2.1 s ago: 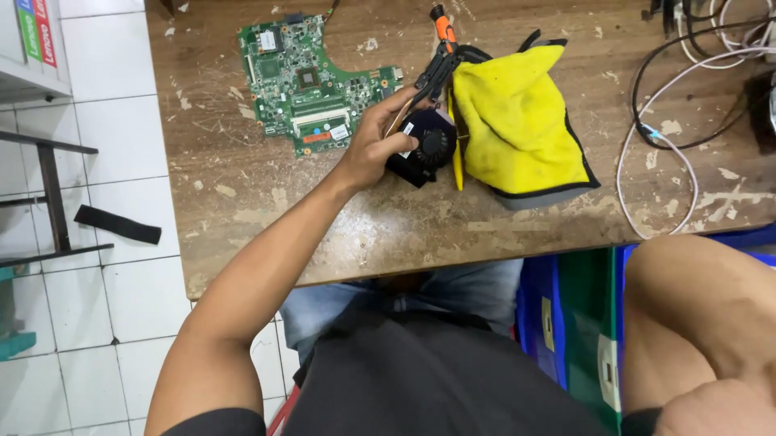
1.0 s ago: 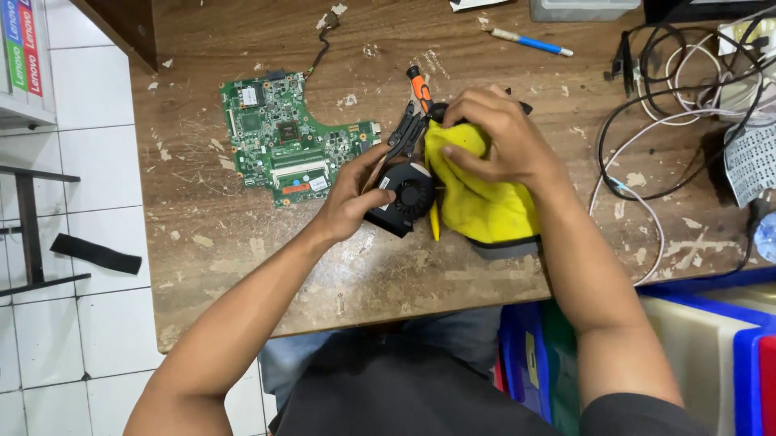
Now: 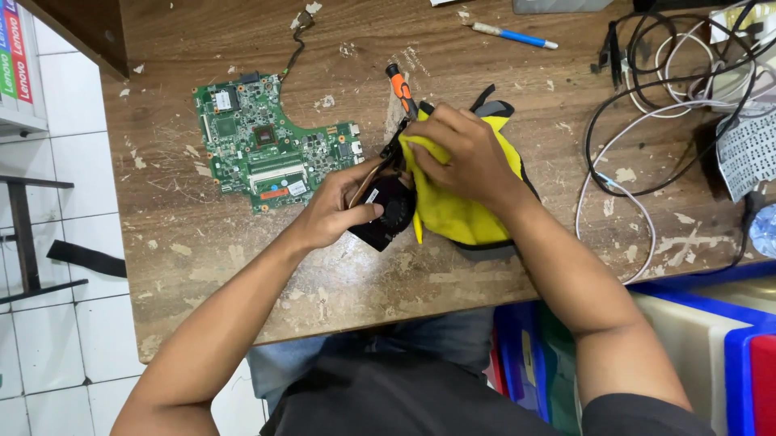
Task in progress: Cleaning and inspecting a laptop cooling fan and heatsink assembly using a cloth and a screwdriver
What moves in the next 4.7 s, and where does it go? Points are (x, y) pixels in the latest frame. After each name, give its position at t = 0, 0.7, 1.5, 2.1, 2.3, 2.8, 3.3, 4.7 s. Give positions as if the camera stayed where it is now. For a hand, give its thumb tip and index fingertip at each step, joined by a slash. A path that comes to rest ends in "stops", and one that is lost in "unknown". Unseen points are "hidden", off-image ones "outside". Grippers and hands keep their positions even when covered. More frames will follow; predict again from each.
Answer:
laptop cooling fan and heatsink assembly: (384, 201) (382, 190) (355, 166) (332, 149) (345, 156) (357, 163) (366, 162) (379, 155)
yellow microfiber cloth: (468, 196) (468, 194) (484, 188) (471, 200) (462, 210) (466, 209) (462, 215) (469, 214)
left hand: (384, 213)/(401, 166) (376, 212)/(393, 151) (362, 170)/(350, 153) (342, 139)/(320, 126) (344, 142)/(328, 133) (358, 152)/(344, 151) (368, 152)/(354, 142) unknown
right hand: (408, 145)/(401, 136) (426, 129)/(421, 123) (445, 113)/(444, 107) (418, 162)/(412, 160) (402, 186)/(399, 183) (396, 169)/(399, 162) (394, 170)/(398, 168) (400, 164)/(408, 163)

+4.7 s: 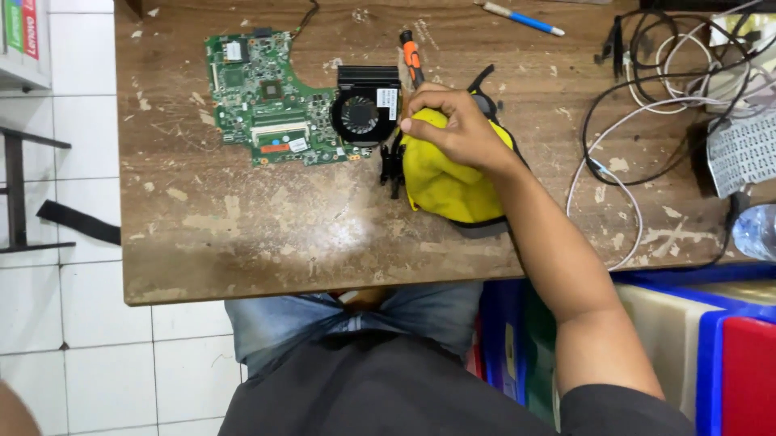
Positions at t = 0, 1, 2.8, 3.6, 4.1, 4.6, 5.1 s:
right hand: (393, 125)/(400, 125) (389, 122)/(395, 126) (403, 124)/(408, 123) (402, 124)/(400, 120) (425, 110)/(423, 98) (415, 111)/(415, 98) (417, 111)/(418, 100)

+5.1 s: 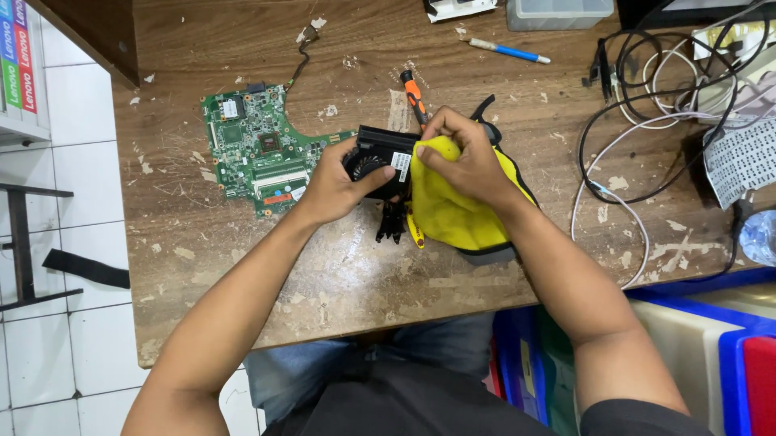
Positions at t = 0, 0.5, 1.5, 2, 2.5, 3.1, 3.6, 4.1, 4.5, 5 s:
laptop cooling fan and heatsink assembly: (384, 168) (380, 161) (380, 162) (382, 162) (384, 168) (378, 160) (373, 152) (368, 148) (367, 148) (357, 139)
left hand: (396, 170)/(393, 159) (396, 159)/(388, 152) (395, 163)/(390, 151) (398, 165)/(391, 151) (397, 175)/(395, 159) (399, 163)/(393, 152) (385, 147)/(376, 143) (380, 143)/(368, 140) (377, 138)/(366, 136) (362, 128)/(351, 121)
right hand: (420, 149)/(421, 139) (421, 163)/(421, 154) (417, 163)/(418, 155) (416, 159)/(420, 152) (420, 147)/(428, 142) (413, 162)/(417, 155) (408, 175)/(412, 166) (404, 159)/(405, 153) (396, 178)/(393, 172) (404, 165)/(406, 158)

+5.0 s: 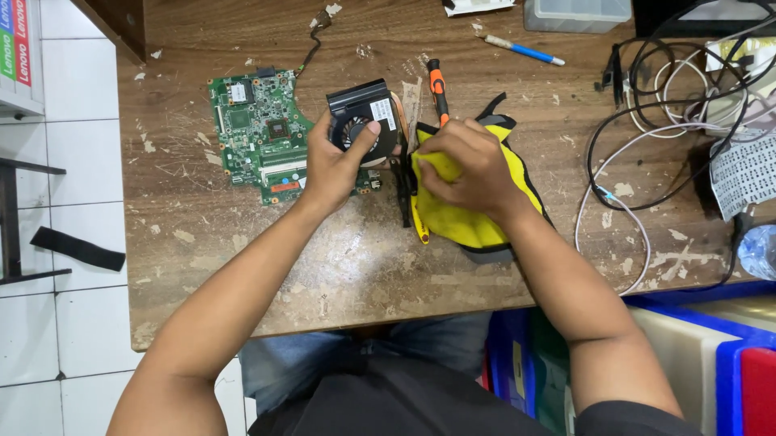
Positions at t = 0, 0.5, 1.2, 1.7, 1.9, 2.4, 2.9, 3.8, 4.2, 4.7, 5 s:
laptop cooling fan and heatsink assembly: (370, 130) (363, 124) (352, 119) (353, 120) (355, 120) (372, 129) (368, 128) (379, 144) (384, 151) stops
left hand: (376, 118)/(365, 111) (358, 110)/(350, 109) (347, 110)/(338, 103) (340, 105)/(331, 98) (341, 105)/(331, 99) (380, 122)/(364, 111) (383, 124)/(367, 113) (388, 138)/(376, 91) (397, 153)/(390, 100) stops
right hand: (416, 160)/(418, 152) (409, 180)/(408, 172) (412, 172)/(413, 166) (415, 167)/(417, 162) (416, 173)/(416, 167) (409, 171)/(407, 167) (422, 162)/(424, 157) (403, 170)/(399, 173) (419, 149)/(422, 141) (422, 145)/(428, 141) (421, 151)/(428, 146)

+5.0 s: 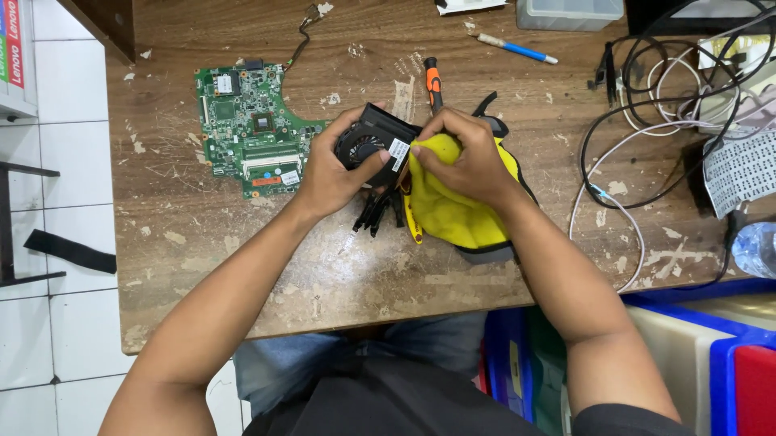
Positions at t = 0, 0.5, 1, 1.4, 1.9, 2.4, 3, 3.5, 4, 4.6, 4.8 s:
laptop cooling fan and heatsink assembly: (377, 155) (380, 154) (379, 152) (378, 149) (379, 150) (375, 143) (382, 151) (377, 143) (374, 138) (369, 131) (370, 130)
left hand: (385, 151)/(382, 104) (392, 152)/(384, 101) (391, 151)/(382, 99) (389, 150)/(380, 97) (390, 150)/(380, 99) (381, 145)/(365, 89) (391, 162)/(381, 102) (387, 153)/(371, 94) (384, 153)/(372, 105) (369, 144)/(349, 96) (371, 143)/(346, 93)
right hand: (412, 150)/(420, 145) (417, 144)/(426, 141) (418, 143)/(427, 138) (415, 146)/(422, 142) (416, 143)/(425, 141) (401, 168)/(409, 163) (419, 134)/(428, 133) (404, 158)/(412, 153) (405, 159)/(405, 155) (404, 155)/(404, 153) (407, 165)/(405, 163)

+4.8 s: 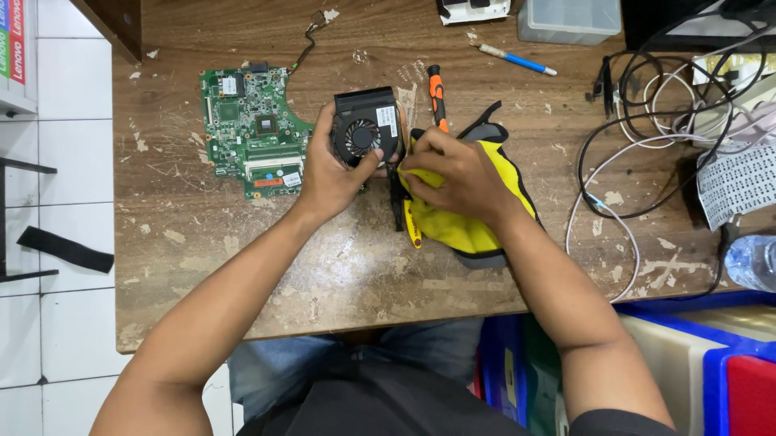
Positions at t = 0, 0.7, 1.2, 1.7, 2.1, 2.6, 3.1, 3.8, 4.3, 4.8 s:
laptop cooling fan and heatsink assembly: (371, 136) (362, 127) (357, 129) (391, 173) (392, 174) (383, 182) (384, 196) (360, 175) (371, 217) (365, 218)
yellow microfiber cloth: (473, 203) (476, 202) (473, 200) (467, 206) (467, 208) (471, 207) (486, 196) (526, 177) stops
yellow-handled small brush: (410, 220) (410, 220) (410, 220) (410, 220) (410, 220) (410, 220) (410, 220) (440, 203) (442, 170) (418, 168)
left hand: (371, 149)/(348, 99) (369, 145)/(341, 100) (370, 142)/(342, 115) (381, 161)/(388, 179) (374, 156)/(390, 169) (330, 130)/(389, 132) (371, 197)/(399, 141) (344, 172)/(365, 120) (386, 190)/(399, 159) (396, 190)/(402, 180)
right hand: (407, 170)/(405, 169) (407, 185)/(410, 179) (423, 149)/(427, 146) (427, 161)/(427, 157) (425, 164)/(432, 160) (417, 176)/(427, 171) (449, 167)/(452, 158) (407, 196)/(413, 176) (424, 174)/(426, 147) (433, 157)/(416, 147)

